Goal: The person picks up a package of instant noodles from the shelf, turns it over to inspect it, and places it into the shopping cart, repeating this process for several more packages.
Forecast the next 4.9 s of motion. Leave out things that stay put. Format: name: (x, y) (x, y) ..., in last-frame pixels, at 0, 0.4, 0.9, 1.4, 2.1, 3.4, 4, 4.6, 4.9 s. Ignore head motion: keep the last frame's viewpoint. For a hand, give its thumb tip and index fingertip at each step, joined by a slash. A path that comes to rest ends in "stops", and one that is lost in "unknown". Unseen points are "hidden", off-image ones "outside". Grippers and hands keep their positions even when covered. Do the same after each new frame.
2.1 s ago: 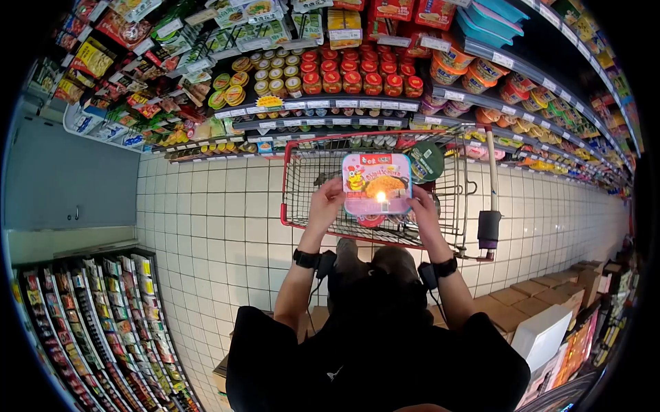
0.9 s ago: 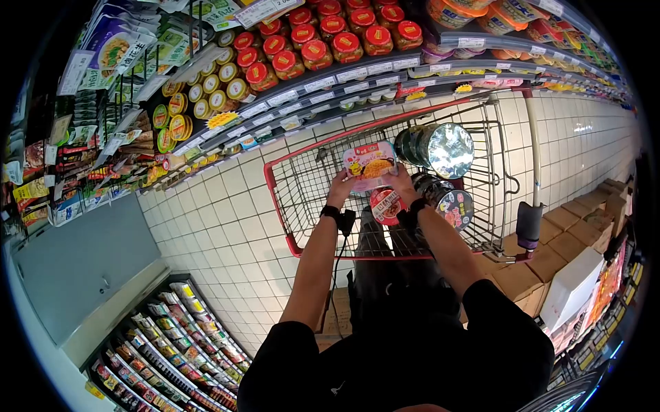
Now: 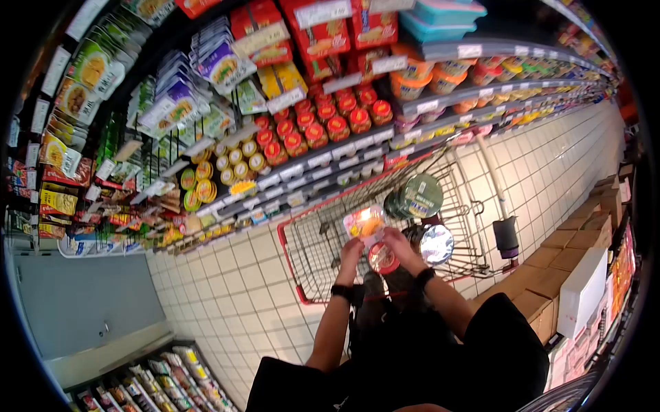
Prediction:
left hand: (358, 253)/(359, 247) (382, 268)/(385, 257) (450, 271)/(454, 262) (533, 278)/(532, 270) (570, 236)/(568, 229) (576, 185)/(573, 177) (577, 168)/(571, 162) (522, 49)/(507, 41) (475, 11)/(452, 6)
right hand: (385, 247)/(381, 240) (428, 267)/(421, 249) (503, 287)/(502, 266) (570, 297)/(572, 282) (589, 265)/(590, 252) (601, 178)/(595, 169) (590, 150)/(583, 143) (565, 77)/(555, 63) (527, 37)/(509, 17)

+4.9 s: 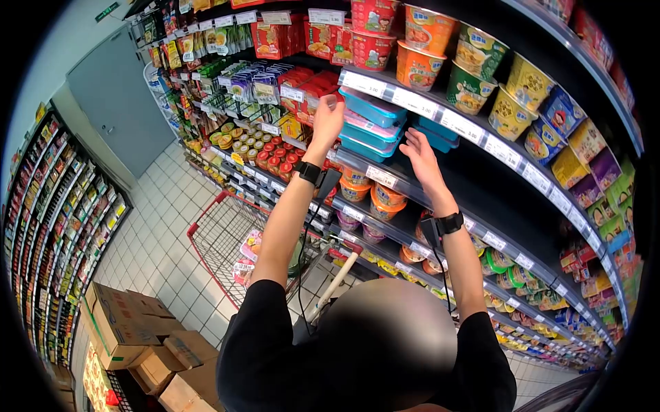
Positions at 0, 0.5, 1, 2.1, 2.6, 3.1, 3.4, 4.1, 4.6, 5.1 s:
pink-lidded blue instant noodle box: (372, 107) (376, 107) (377, 114) (399, 216) (398, 323) (366, 362) (297, 369) (183, 349) (162, 310) (182, 262)
left hand: (342, 99)/(334, 94) (347, 89)/(336, 84) (355, 97)/(346, 92) (367, 236)/(350, 207) (360, 337)/(357, 315) (332, 369)/(331, 350) (262, 370)/(262, 354) (161, 345)/(162, 333) (143, 308)/(145, 297) (159, 255)/(164, 250)
right hand: (402, 143)/(410, 126) (389, 118)/(406, 113) (402, 113)/(399, 122) (437, 257)/(432, 239) (426, 365)/(433, 340) (386, 403)/(395, 383) (313, 405)/(319, 389) (190, 372)/(195, 362) (169, 326)/(172, 318) (190, 276)/(199, 271)

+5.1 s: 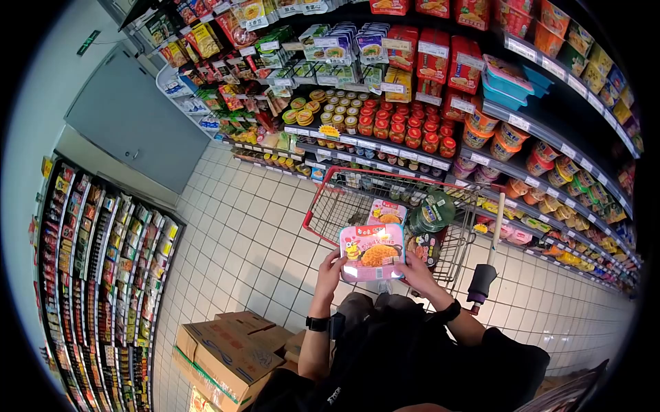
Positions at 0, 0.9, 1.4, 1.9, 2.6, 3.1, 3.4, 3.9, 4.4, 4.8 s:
pink-lidded blue instant noodle box: (372, 252) (362, 215) (370, 219) (383, 211) stops
left hand: (344, 256)/(343, 248) (335, 195)/(339, 196) (351, 202)/(350, 207) (371, 194)/(371, 197) (370, 194)/(369, 198) (344, 174)/(351, 176) (350, 171)/(358, 174) (362, 180)/(371, 183) (390, 207)/(396, 206) (455, 297)/(459, 292)
right hand: (396, 263)/(396, 255) (366, 215)/(382, 215) (375, 215)/(386, 217) (390, 209)/(397, 212) (390, 207)/(398, 210) (388, 203)/(387, 199) (389, 196)/(388, 190) (402, 214)/(396, 210) (435, 272)/(436, 262) (467, 357)/(471, 347)

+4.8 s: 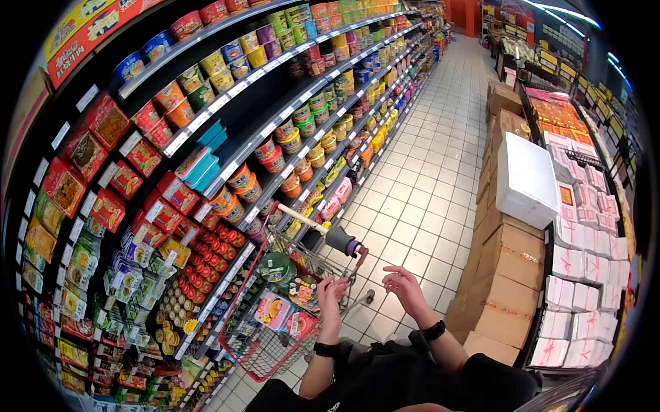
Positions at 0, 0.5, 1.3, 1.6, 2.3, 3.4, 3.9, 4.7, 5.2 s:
pink-lidded blue instant noodle box: (210, 134) (210, 134) (210, 134) (210, 134) (210, 134) (219, 128) (219, 132) (234, 119) (262, 123)
left hand: (333, 281)/(333, 275) (391, 239)/(390, 234) (387, 159)/(388, 158) (374, 153)/(374, 153) (338, 150)/(333, 149) (207, 125)/(194, 134) (202, 124)/(197, 127) (224, 121)/(214, 128) (260, 127)/(246, 127)
right hand: (393, 273)/(385, 268) (445, 248)/(437, 243) (424, 153)/(417, 151) (404, 144)/(397, 147) (366, 117)/(358, 121) (225, 110)/(223, 113) (219, 111)/(217, 112) (249, 101)/(244, 98) (285, 99)/(280, 101)

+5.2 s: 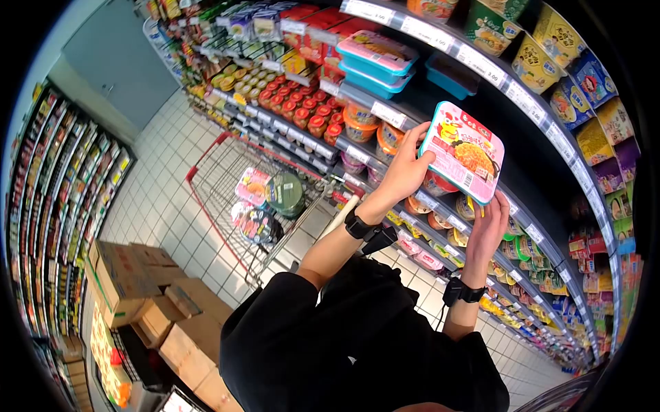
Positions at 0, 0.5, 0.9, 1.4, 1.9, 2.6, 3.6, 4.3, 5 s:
pink-lidded blue instant noodle box: (462, 152) (435, 255) (396, 309) (287, 307) (198, 280) (170, 250) (230, 190) (246, 175) (248, 178)
left hand: (430, 153)/(428, 124) (395, 287)/(397, 256) (352, 346)/(352, 319) (243, 334)/(236, 310) (165, 296)/(159, 277) (145, 263)/(143, 249) (206, 187)/(207, 178) (226, 167)/(228, 162) (226, 173)/(228, 168)
right hand: (496, 200)/(496, 190) (461, 309)/(466, 290) (421, 364)/(429, 344) (305, 358)/(308, 341) (195, 313)/(200, 299) (162, 268)/(169, 256) (218, 193)/(232, 193) (232, 168)/(244, 173) (232, 169)/(246, 174)

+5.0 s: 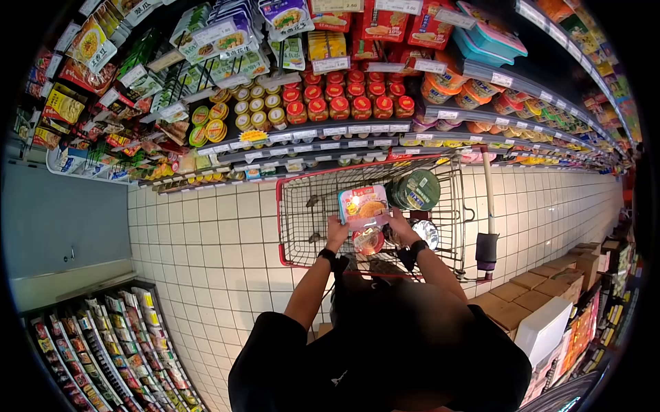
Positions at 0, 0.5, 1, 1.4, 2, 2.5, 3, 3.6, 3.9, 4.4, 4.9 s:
left hand: (346, 220)/(337, 214) (352, 224)/(343, 217) (396, 228)/(391, 216) (433, 254)/(429, 243) (514, 290)/(515, 279) (552, 272)/(554, 262) (556, 220)/(556, 209) (556, 194)/(552, 183) (568, 164)/(563, 154) (572, 100)/(563, 90) (521, 29)/(500, 20)
right hand: (381, 213)/(387, 205) (410, 237)/(410, 225) unknown

